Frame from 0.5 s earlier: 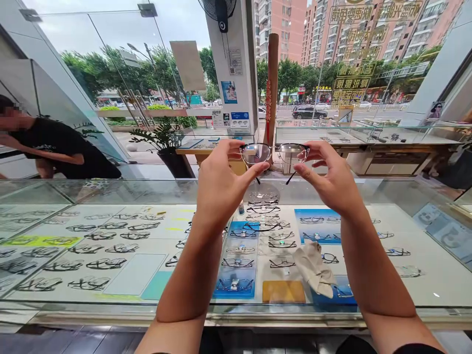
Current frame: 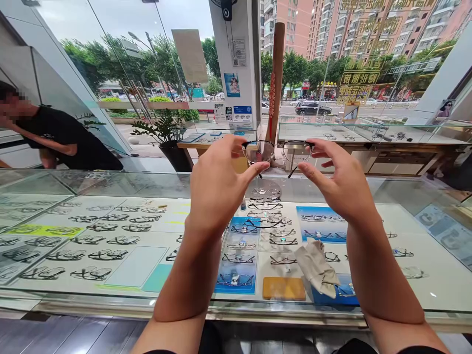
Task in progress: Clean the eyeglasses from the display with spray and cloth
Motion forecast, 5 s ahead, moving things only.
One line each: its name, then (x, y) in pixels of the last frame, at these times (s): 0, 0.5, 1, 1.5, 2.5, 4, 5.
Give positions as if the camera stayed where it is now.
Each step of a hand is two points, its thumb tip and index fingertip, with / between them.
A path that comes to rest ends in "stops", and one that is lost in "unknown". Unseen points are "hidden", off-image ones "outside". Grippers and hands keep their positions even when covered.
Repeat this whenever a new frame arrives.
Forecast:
black half-rim eyeglasses: (278, 152) (279, 152) (280, 152) (278, 153) (276, 153) (277, 147) (283, 137)
left hand: (266, 163)/(248, 145) (267, 163)/(248, 144) (269, 163)/(249, 149) (266, 164)/(249, 151) (265, 164)/(250, 155) (266, 161)/(247, 144) (277, 149)/(248, 121)
right hand: (298, 164)/(303, 142) (300, 164)/(304, 143) (302, 165)/(305, 140) (304, 166)/(304, 141) (299, 166)/(300, 139) (305, 162)/(306, 131) (309, 157)/(320, 116)

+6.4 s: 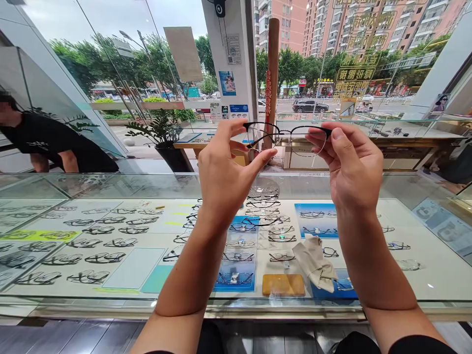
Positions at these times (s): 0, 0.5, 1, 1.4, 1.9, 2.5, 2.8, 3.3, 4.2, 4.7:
black half-rim eyeglasses: (286, 138) (281, 138) (278, 139) (279, 161) (284, 169) (283, 163) (277, 152) (277, 159) (271, 224) (270, 225)
left hand: (278, 148)/(251, 120) (277, 148)/(246, 120) (273, 148)/(244, 124) (274, 168)/(259, 142) (281, 173)/(267, 144) (287, 167)/(269, 129) (286, 159)/(278, 172) (282, 160)/(274, 169) (264, 226)/(262, 228) (263, 232)/(262, 234)
right hand: (336, 132)/(314, 118) (325, 134)/(310, 126) (319, 136)/(307, 132) (290, 157)/(286, 159) (284, 168)/(285, 176) (281, 164)/(282, 170) (282, 159)/(279, 166) (278, 168)/(275, 170) (312, 190)/(321, 195) (309, 192)/(320, 196)

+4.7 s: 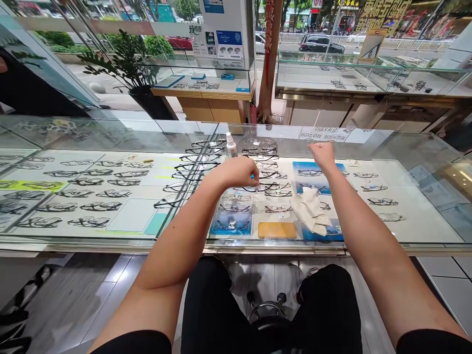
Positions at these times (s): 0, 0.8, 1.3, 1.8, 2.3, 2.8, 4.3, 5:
black half-rim eyeglasses: (264, 179) (266, 166) (272, 149) (274, 147) (270, 146) (275, 150) (278, 151) (279, 150)
left hand: (256, 185)/(255, 187) (263, 166)/(262, 168) (275, 147)/(268, 152) (275, 146)/(271, 152) (274, 147)/(266, 153) (277, 149)/(270, 155) (277, 150)/(270, 155) (260, 141)/(259, 144)
right hand: (308, 148)/(320, 152) (308, 136)/(322, 148) (274, 154)/(279, 157) (277, 150)/(283, 154) (298, 137)/(308, 126) (283, 150)/(302, 122) (266, 161)/(265, 153) (273, 154)/(268, 149)

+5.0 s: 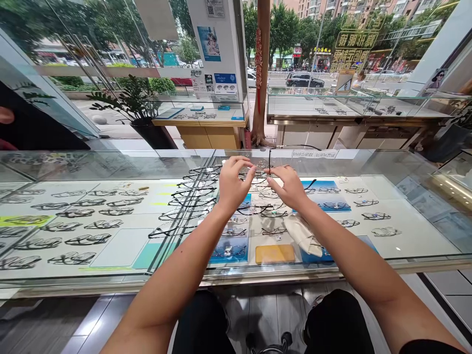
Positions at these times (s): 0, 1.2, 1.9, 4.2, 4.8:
black half-rim eyeglasses: (273, 173) (278, 169) (279, 170) (282, 167) (292, 158)
small white spray bottle: (224, 164) (243, 159) (242, 174) (224, 169) (225, 169)
left hand: (255, 166)/(254, 169) (256, 165)/(242, 142) (227, 145)/(245, 177) (235, 173)/(230, 166) (236, 168)/(224, 156)
right hand: (267, 178)/(262, 173) (274, 170)/(269, 174) (273, 168)/(271, 177) (276, 165)/(274, 171) (287, 156)/(284, 163)

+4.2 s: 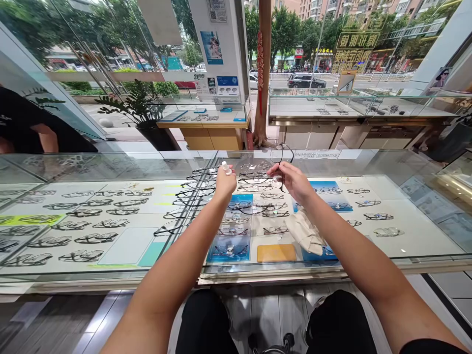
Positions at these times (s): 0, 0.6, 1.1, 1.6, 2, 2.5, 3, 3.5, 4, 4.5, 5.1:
black half-rim eyeglasses: (282, 167) (292, 158) (297, 155) (296, 154) (292, 156) (286, 160) (289, 160) (283, 163) (278, 164) (278, 165) (274, 167)
beige cleaning cloth: (305, 232) (305, 232) (309, 231) (300, 218) (269, 184) (272, 186) (274, 182) (274, 189) (271, 194) stops
left hand: (237, 174)/(232, 167) (238, 168)/(226, 157) (295, 228)/(303, 223) (282, 204)/(291, 205) (265, 169)/(266, 168) (269, 169)/(270, 171) (268, 173)/(271, 172) (276, 174)/(268, 172) (277, 176)/(277, 178) (278, 181)/(279, 172) (273, 171)/(273, 175)
right hand: (277, 165)/(275, 171) (287, 156)/(285, 163) (291, 151)/(288, 160) (290, 152)/(287, 160) (288, 155)/(285, 163) (280, 162)/(277, 169) (282, 160)/(279, 167) (276, 166)/(272, 171) (274, 168)/(267, 173) (275, 167)/(268, 171) (271, 170)/(262, 173)

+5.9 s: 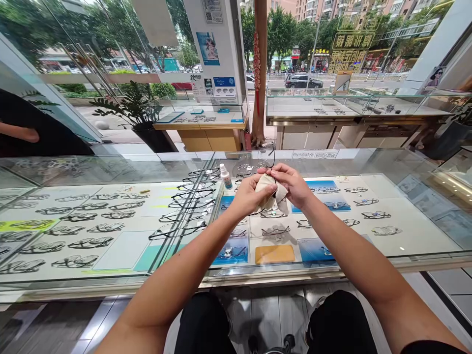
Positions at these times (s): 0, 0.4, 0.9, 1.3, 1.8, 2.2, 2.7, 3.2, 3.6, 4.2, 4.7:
black half-rim eyeglasses: (269, 165) (270, 167) (271, 167) (271, 169) (269, 173) (266, 180) (267, 181) (267, 181) (267, 182) stops
beige cleaning cloth: (271, 192) (272, 192) (272, 192) (272, 193) (258, 182) (254, 184) (260, 185) (261, 183) (258, 183) (255, 182) (253, 185)
left hand: (282, 187)/(273, 186) (273, 176)/(267, 190) (279, 186)/(277, 177) (271, 174)/(272, 186) (250, 159)/(260, 169) (256, 163)/(264, 168) (264, 172)/(266, 166) (268, 178)/(266, 170) (268, 179)/(263, 169) (269, 177)/(260, 174) (260, 167)/(256, 175)
right hand: (271, 171)/(274, 174) (271, 172)/(273, 175) (272, 171)/(275, 173) (272, 172)/(274, 173) (269, 177)/(272, 179) (263, 185)/(264, 186) (267, 181)/(269, 182) (264, 181)/(266, 183) (263, 183)/(263, 185) (261, 187)/(263, 189) (261, 189)/(266, 191)

